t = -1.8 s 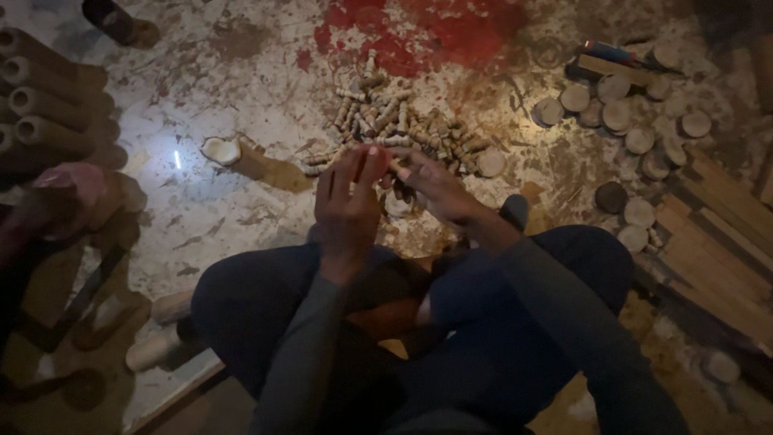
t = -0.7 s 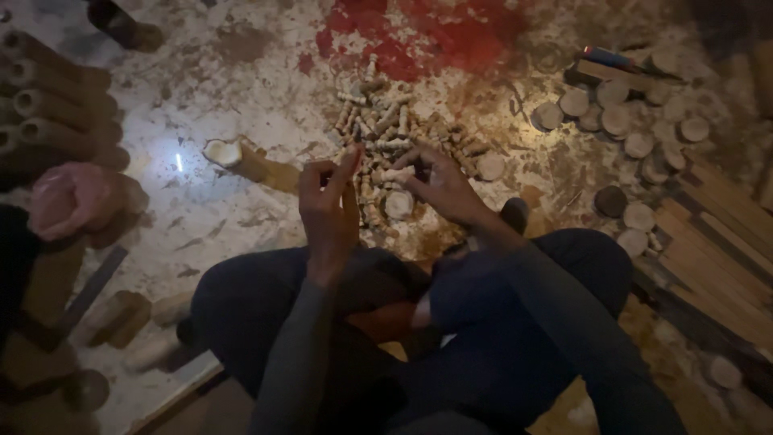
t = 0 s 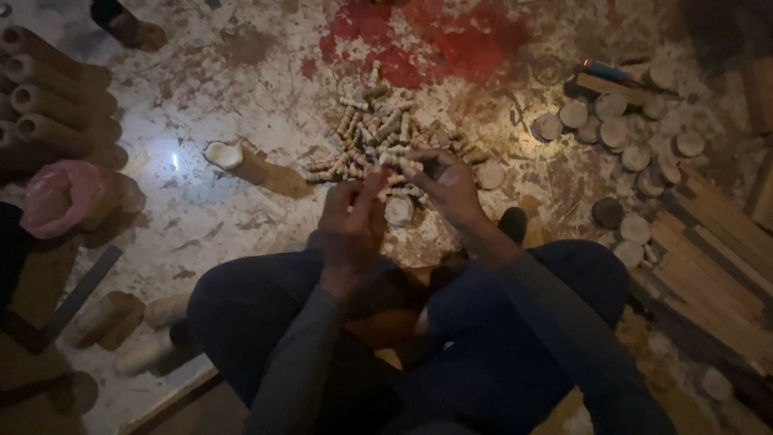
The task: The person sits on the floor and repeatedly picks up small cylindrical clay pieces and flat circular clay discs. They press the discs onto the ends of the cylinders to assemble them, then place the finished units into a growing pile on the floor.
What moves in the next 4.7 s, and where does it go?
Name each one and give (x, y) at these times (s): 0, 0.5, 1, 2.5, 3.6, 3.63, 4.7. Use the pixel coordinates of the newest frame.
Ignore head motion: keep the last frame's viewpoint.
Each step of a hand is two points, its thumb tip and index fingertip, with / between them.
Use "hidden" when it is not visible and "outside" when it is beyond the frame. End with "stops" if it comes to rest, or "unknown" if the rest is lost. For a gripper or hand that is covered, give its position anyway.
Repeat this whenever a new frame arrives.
small red sandpaper piece: (378, 180) (386, 166) (392, 161) (386, 189) (388, 174) (388, 176) (350, 175)
small pale ridged cylindrical piece: (400, 162) (413, 164) (411, 172) (404, 191) (407, 175) (406, 176) (410, 170)
left hand: (371, 196)/(377, 166) (381, 189)/(396, 163) (381, 186)/(395, 161) (383, 209)/(388, 188) (384, 197)/(392, 174) (382, 198)/(390, 174) (342, 174)/(350, 166)
right hand: (411, 172)/(410, 158) (414, 171)/(418, 161) (408, 179)/(410, 167) (406, 196)/(406, 187) (408, 183)/(410, 172) (407, 184)/(408, 173) (405, 171)/(413, 162)

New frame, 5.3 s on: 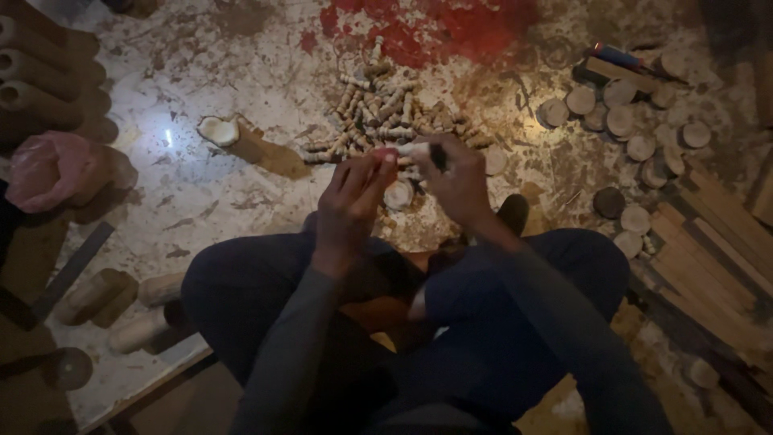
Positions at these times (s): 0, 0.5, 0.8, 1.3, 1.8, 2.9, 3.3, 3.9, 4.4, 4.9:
small red sandpaper piece: (382, 158) (385, 159) (385, 158) (398, 166) (387, 161) (391, 175) (389, 178) (391, 168) (396, 167) (364, 155)
small pale ridged cylindrical piece: (412, 151) (418, 152) (416, 149) (416, 150) (408, 159) (411, 172) (406, 177) (410, 166) (414, 150) (409, 153)
left hand: (382, 176)/(391, 151) (372, 183)/(391, 154) (377, 178)/(392, 155) (391, 187)/(410, 166) (380, 176)/(393, 151) (385, 191)/(394, 169) (378, 190)/(388, 170) (385, 183)/(396, 161) (387, 188)/(400, 170) (360, 166)/(361, 147)
right hand: (414, 155)/(419, 138) (418, 150)/(420, 144) (422, 146)/(427, 157) (430, 141)/(428, 149) (409, 165)/(407, 154) (412, 176)/(413, 168) (407, 188)/(407, 171) (411, 178)/(413, 159) (429, 155)/(431, 140) (422, 163)/(429, 148)

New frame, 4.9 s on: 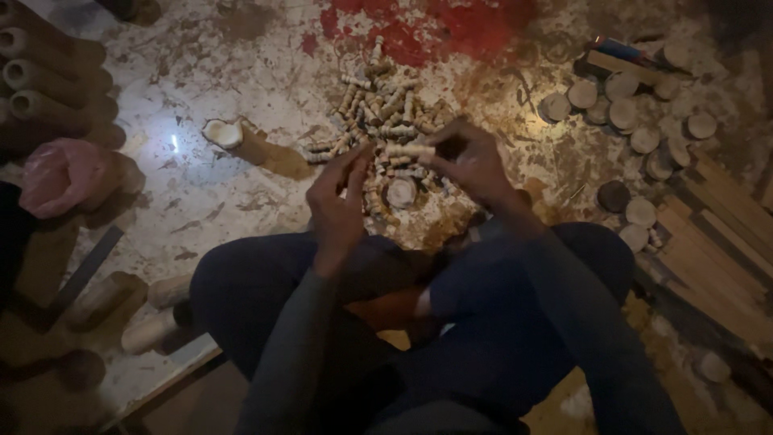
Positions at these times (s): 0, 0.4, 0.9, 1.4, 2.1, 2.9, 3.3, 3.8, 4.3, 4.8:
small red sandpaper piece: (365, 153) (379, 169) (392, 165) (399, 165) (398, 154) (368, 168) (386, 163) (389, 162) (397, 163) (398, 163)
small pale ridged cylindrical piece: (411, 151) (396, 168) (404, 169) (410, 168) (414, 154) (399, 160) (403, 156) (405, 154) (413, 152) (413, 156)
left hand: (361, 164)/(362, 146) (382, 174)/(379, 152) (391, 172)/(394, 157) (394, 173)/(398, 156) (390, 175)/(401, 158) (365, 165)/(365, 150) (373, 177)/(385, 158) (375, 175)/(383, 155) (391, 176)/(397, 152) (392, 172)/(396, 152)
right hand: (424, 160)/(430, 146) (402, 177)/(399, 159) (410, 172)/(398, 163) (412, 174)/(398, 161) (416, 155)/(408, 158) (411, 167)/(411, 155) (412, 164)/(414, 150) (411, 164)/(412, 150) (413, 154)/(416, 143) (409, 163)/(408, 148)

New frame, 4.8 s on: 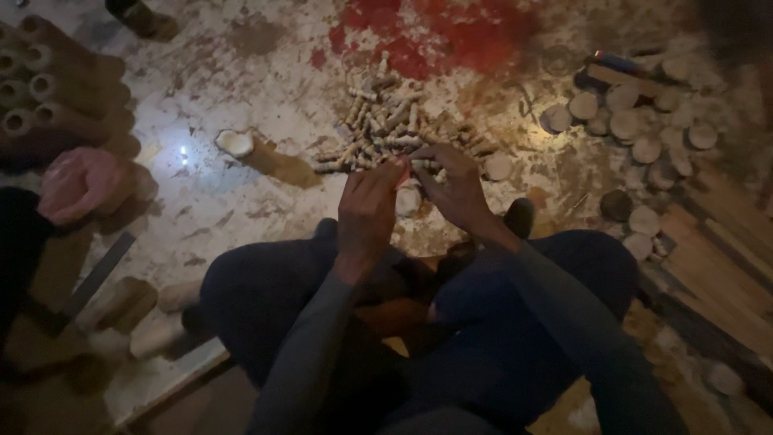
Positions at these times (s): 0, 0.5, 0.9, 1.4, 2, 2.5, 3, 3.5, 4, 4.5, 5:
small red sandpaper piece: (402, 170) (397, 172) (383, 168) (402, 174) (395, 168) (385, 168) (391, 167) (372, 161) (377, 172) (403, 177) (403, 173)
small pale ridged cylindrical piece: (417, 164) (418, 165) (417, 155) (415, 159) (412, 161) (412, 152) (410, 162) (415, 158) (402, 180) (425, 171) (422, 166)
left hand: (396, 179)/(400, 160) (386, 182)/(398, 159) (375, 180)/(384, 157) (396, 184)/(402, 162) (380, 184)/(392, 155) (381, 179)/(383, 154) (383, 182)/(393, 158) (368, 173)/(368, 155) (373, 173)/(373, 156) (387, 189)/(404, 173) (393, 187)/(404, 166)

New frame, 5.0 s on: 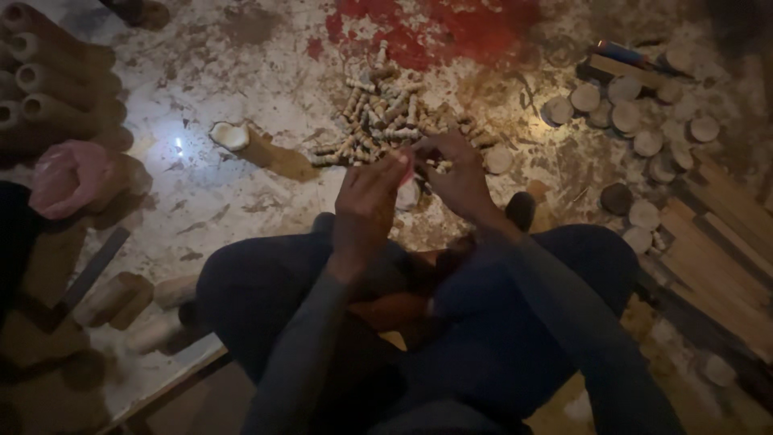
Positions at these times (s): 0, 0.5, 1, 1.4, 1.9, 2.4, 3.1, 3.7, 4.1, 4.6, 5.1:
small red sandpaper piece: (403, 168) (383, 162) (387, 162) (384, 167) (398, 160) (374, 166) (403, 166) (398, 174) (401, 177) (396, 177) (385, 172)
small pale ridged cylindrical piece: (422, 160) (413, 158) (417, 155) (409, 166) (420, 159) (393, 163) (422, 170) (413, 168) stops
left hand: (393, 182)/(404, 160) (384, 171)/(385, 152) (377, 173)/(389, 152) (381, 167)/(390, 152) (383, 177)/(391, 151) (368, 169)/(378, 160) (396, 178)/(406, 151) (391, 188)/(400, 162) (393, 186)/(402, 166) (392, 189)/(399, 164) (383, 180)/(386, 163)
right hand: (417, 161)/(419, 146) (414, 164)/(416, 150) (414, 159)/(420, 149) (408, 174)/(411, 163) (416, 161)/(420, 151) (404, 176)/(406, 165) (417, 173)/(421, 163) (415, 176)/(413, 165) (414, 169)/(416, 163) stops

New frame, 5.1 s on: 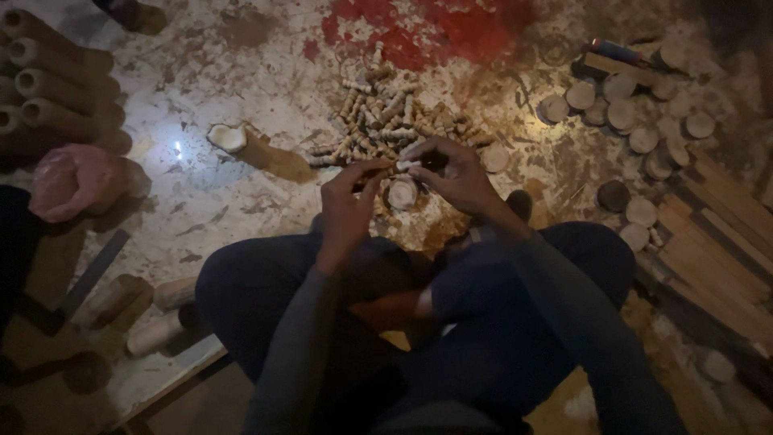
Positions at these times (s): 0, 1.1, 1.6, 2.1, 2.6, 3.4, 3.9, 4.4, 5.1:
small red sandpaper piece: (382, 172) (356, 166) (351, 166) (383, 162) (383, 161) (369, 158) (364, 169) (367, 163) (389, 161)
small pale ridged cylindrical piece: (407, 164) (390, 160) (393, 160) (397, 158) (402, 143) (396, 158) (397, 151) (395, 155) (414, 158)
left hand: (379, 180)/(382, 163) (355, 168)/(364, 162) (349, 159)/(353, 154) (376, 172)/(378, 149) (373, 179)/(379, 148) (370, 166)/(368, 144) (363, 166)/(359, 146) (360, 163)/(367, 181) (381, 177)/(385, 149)
right hand: (410, 171)/(409, 158) (407, 177)/(408, 163) (404, 175)/(411, 160) (407, 170)/(406, 153) (412, 153)/(411, 153) (410, 164)/(401, 164) (403, 167)/(414, 155) stops

